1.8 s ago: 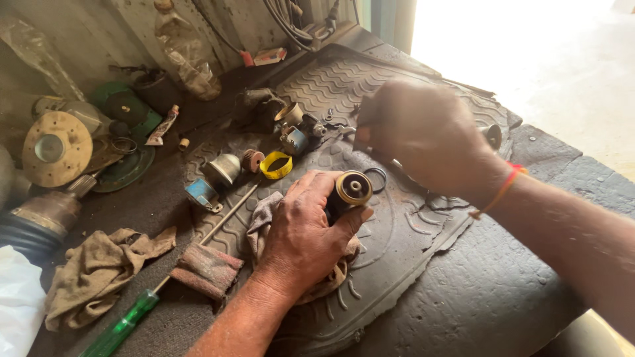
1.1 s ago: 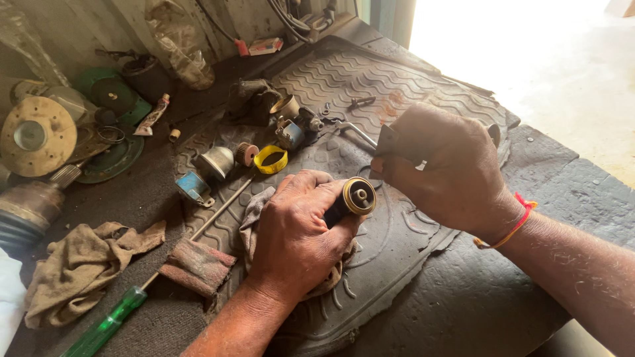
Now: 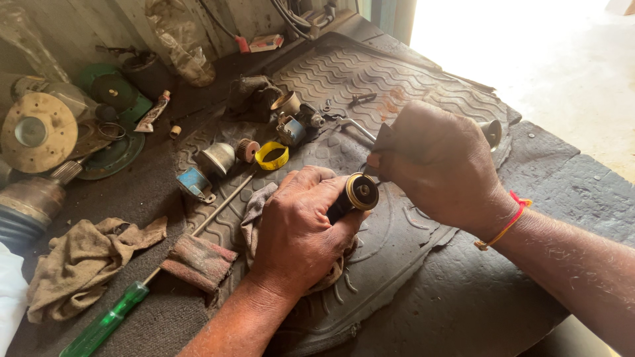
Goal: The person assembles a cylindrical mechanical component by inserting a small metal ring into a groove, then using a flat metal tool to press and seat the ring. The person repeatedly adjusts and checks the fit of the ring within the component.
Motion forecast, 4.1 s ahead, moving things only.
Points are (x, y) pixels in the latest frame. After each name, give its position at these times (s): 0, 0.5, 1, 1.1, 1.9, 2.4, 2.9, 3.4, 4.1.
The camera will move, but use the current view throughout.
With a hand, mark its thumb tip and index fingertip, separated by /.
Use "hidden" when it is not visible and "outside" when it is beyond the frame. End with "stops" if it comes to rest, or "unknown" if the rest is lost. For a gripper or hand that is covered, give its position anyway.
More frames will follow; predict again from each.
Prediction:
flat metal blade tool: (380, 145) (368, 149) (358, 168) (357, 174) (372, 145) (370, 153) (385, 137) (368, 155) (363, 157)
right hand: (368, 164)/(376, 157) (361, 166)/(376, 157) (353, 186)/(368, 169) (355, 191)/(365, 174) (360, 172)/(367, 162) (365, 166)/(373, 164) (375, 147)/(381, 147) (354, 167)/(364, 163) (352, 165)/(373, 161)

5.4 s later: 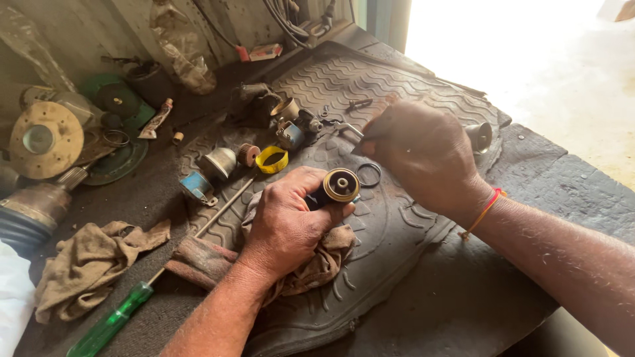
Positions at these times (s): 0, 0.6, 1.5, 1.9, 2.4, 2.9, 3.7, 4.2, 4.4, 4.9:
flat metal blade tool: (367, 142) (364, 154) (363, 163) (371, 150) (359, 162) (359, 163) (368, 154) (361, 155) (363, 153) (371, 144)
greyish-pink stained rag: (303, 248) (298, 248) (298, 246) (302, 246) (297, 245) (297, 245) (292, 240) (292, 237) (292, 237) (297, 242)
left hand: (350, 209)/(344, 186) (345, 206)/(341, 183) (347, 207)/(344, 189) (341, 192)/(327, 177) (344, 194)/(333, 177) (344, 196)/(335, 185) (337, 200)/(337, 176) (332, 202)/(334, 172) (333, 202)/(334, 170) (334, 197)/(328, 171)
right hand: (362, 146)/(366, 141) (356, 165)/(354, 157) (355, 177)/(364, 174) (371, 139)/(376, 151) (354, 172)/(355, 165) (348, 183)/(354, 176) (357, 170)/(362, 166) (356, 173)/(362, 177) (353, 171)/(363, 177) (372, 143)/(371, 151)

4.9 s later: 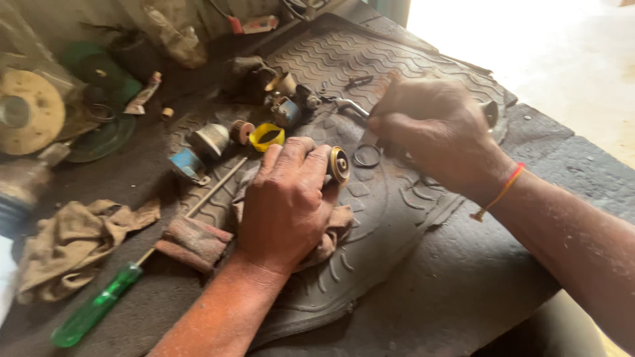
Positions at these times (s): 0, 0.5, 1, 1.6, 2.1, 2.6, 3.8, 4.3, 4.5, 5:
black cylindrical component with brass end: (334, 167) (328, 164) (331, 164) (332, 167) (330, 169) (331, 173) (322, 184) (335, 165) (339, 164) (343, 162)
flat metal blade tool: (375, 121) (371, 115) (364, 126) (360, 143) (357, 146) (376, 116) (395, 103) (379, 110) (375, 116) (363, 130)
greyish-pink stained rag: (296, 223) (301, 229) (280, 216) (277, 210) stops
left hand: (335, 177)/(329, 149) (324, 176)/(325, 143) (325, 174)/(328, 146) (327, 175)/(327, 154) (323, 176)/(325, 153) (334, 180)/(336, 154) (332, 198)/(332, 149) (354, 178)/(337, 148) (360, 178)/(338, 143) (357, 169)/(339, 144)
right hand: (376, 119)/(375, 129) (359, 135)/(363, 136) (355, 144)/(356, 150) (355, 150)/(357, 159) (351, 156)/(352, 166) (366, 123)/(367, 133) (392, 111)/(396, 97) (372, 128)/(377, 124) (369, 134)/(372, 128) (366, 152)/(365, 139)

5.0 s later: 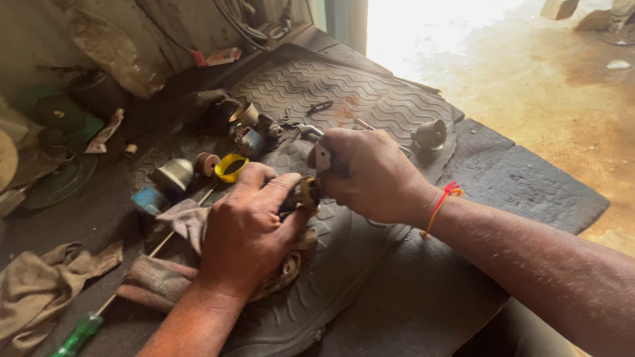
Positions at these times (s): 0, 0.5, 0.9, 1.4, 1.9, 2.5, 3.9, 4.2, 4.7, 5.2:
black cylindrical component with brass end: (302, 194) (302, 194) (298, 197) (300, 194) (300, 193) (298, 193) (296, 196) (293, 193) (290, 198) (285, 196)
flat metal blade tool: (321, 161) (327, 155) (325, 171) (334, 147) (326, 160) (328, 162) (324, 178) (326, 167) (332, 161) (339, 208)
left hand: (315, 200)/(298, 176) (312, 201)/(297, 184) (310, 199)/(287, 190) (305, 205)/(291, 177) (302, 204)/(289, 184) (303, 202)/(285, 183) (297, 210)/(291, 175) (295, 206)/(287, 172) (296, 206)/(288, 179) (294, 209)/(285, 174)
right hand: (326, 182)/(325, 169) (324, 169)/(329, 162) (324, 179)/(318, 176) (335, 144)/(336, 148) (323, 159)/(327, 152) (324, 163)/(329, 164) (312, 188)/(317, 175) (319, 161)/(316, 164) (332, 154)/(334, 150) (341, 206)/(332, 199)

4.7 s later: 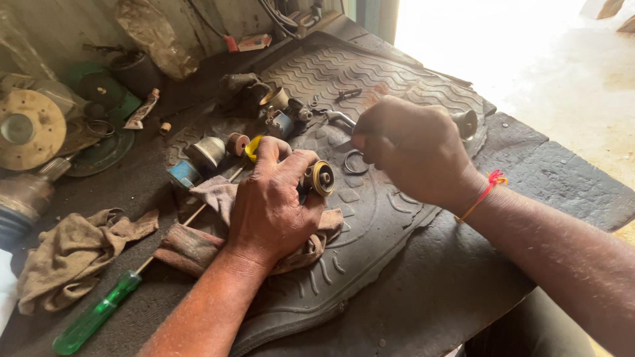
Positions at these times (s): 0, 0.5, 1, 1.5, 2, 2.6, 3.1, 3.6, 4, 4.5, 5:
flat metal blade tool: (359, 145) (364, 189) (350, 170) (344, 171) (346, 175) (346, 176) (343, 184) stops
right hand: (359, 138)/(361, 134) (366, 187)/(358, 180) (351, 165)/(354, 161) (353, 172)/(343, 165) (346, 178)/(344, 172) (348, 178)/(354, 169) (349, 187)/(349, 184) (348, 187)/(347, 177) (347, 183)/(345, 175) (346, 187)/(346, 177) (346, 191)/(339, 182)

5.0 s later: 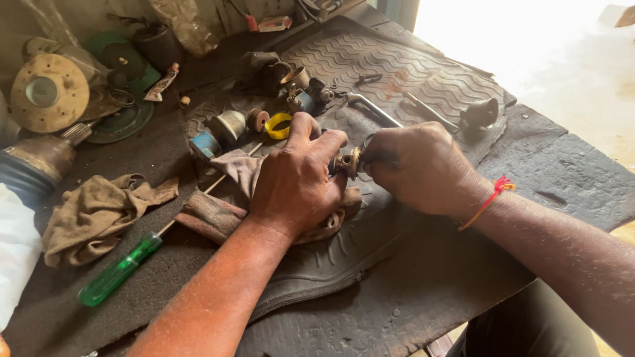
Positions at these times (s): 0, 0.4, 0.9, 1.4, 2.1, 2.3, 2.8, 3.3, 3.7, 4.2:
black cylindrical component with brass end: (345, 163) (346, 158) (344, 153) (344, 149) (346, 156) stops
flat metal blade tool: (369, 164) (375, 156) (374, 144) (374, 139) (374, 147) (373, 153) (371, 154) (370, 152) (368, 163) (365, 166)
left hand: (342, 170)/(343, 142) (341, 170)/(343, 140) (350, 159)/(340, 133) (355, 156)/(333, 122) (346, 166)/(341, 133) (346, 164)/(342, 132) (342, 161)/(338, 136) (337, 162)/(336, 134) stops
right hand: (369, 169)/(363, 161) (371, 165)/(370, 150) (381, 141)/(384, 133) (385, 140)/(390, 135) (376, 150)/(379, 143) (372, 156)/(376, 148) (375, 154)/(379, 150) (374, 154)/(380, 148) (372, 162)/(371, 156) (369, 164)/(371, 164)

